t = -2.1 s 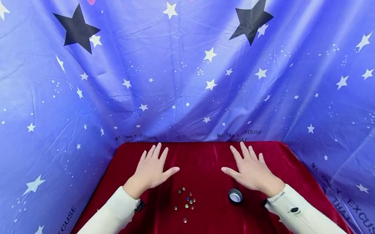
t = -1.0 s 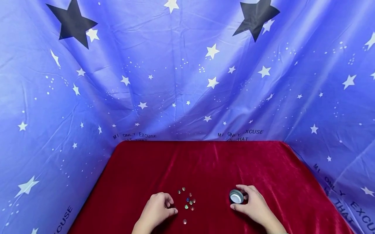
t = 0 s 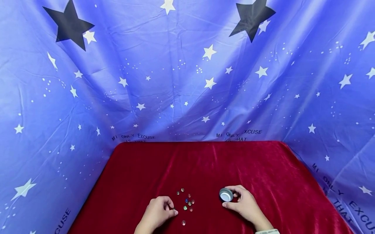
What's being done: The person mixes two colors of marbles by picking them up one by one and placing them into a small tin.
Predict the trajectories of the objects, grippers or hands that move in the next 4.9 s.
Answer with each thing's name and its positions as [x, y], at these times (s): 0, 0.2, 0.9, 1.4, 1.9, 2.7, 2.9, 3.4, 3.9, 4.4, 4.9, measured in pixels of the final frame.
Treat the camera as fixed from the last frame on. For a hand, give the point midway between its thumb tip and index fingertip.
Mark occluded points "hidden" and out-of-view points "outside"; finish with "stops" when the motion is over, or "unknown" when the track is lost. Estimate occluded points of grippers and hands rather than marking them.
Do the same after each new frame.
clear glass marble: hidden hidden hidden [181, 200] [191, 195] [206, 191] [209, 191] [216, 192] [219, 192] [221, 193] [224, 198]
left hand: [179, 214] [179, 213] [180, 210] [186, 204] [195, 200] [211, 194] [214, 193] [222, 193] [225, 194] stops

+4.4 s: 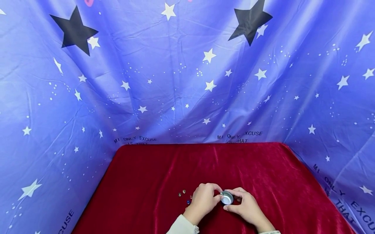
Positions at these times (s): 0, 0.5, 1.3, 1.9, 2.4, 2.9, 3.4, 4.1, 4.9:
clear glass marble: [222, 194] [225, 199] stops
left hand: [228, 196] [228, 196] [218, 194] [207, 192] [197, 193] [186, 196] stops

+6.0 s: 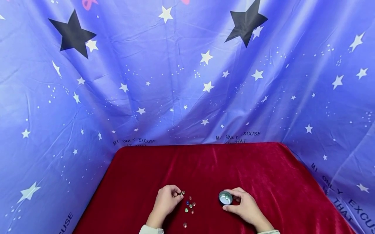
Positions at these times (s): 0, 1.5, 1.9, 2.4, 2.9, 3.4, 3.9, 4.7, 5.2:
greenish glass marble: [181, 194] [202, 195] [207, 194] [211, 196] [216, 194] [220, 194] [222, 195] [224, 197] hidden
left hand: [186, 197] [207, 199] [212, 198] [216, 199] [222, 196] [225, 196] [228, 197] [228, 199] [224, 198]

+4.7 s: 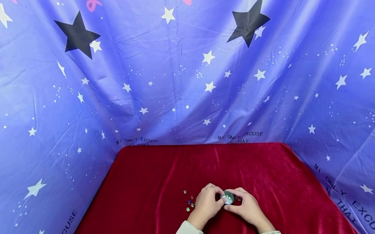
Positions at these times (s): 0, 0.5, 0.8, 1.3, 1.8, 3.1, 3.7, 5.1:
left hand: [230, 198] [225, 197] [220, 197] [211, 194] [201, 192] [189, 195] [189, 195] [196, 192]

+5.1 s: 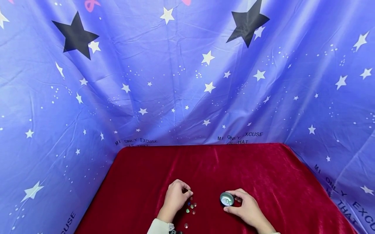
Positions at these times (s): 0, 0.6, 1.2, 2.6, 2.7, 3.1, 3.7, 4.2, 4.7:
yellowish glass marble: [190, 190] [197, 191] [202, 194] [217, 195] [219, 195] [221, 195] [223, 197] [225, 198] hidden
left hand: [196, 193] [202, 195] [209, 197] [224, 197] [225, 197] stops

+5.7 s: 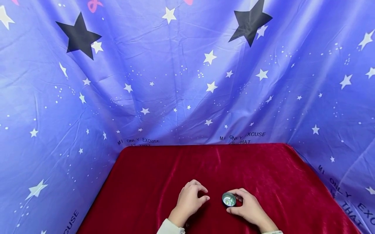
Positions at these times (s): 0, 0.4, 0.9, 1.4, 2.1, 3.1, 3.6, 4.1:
left hand: [213, 197] [207, 195] [202, 197] [198, 198] [193, 199] [193, 206] stops

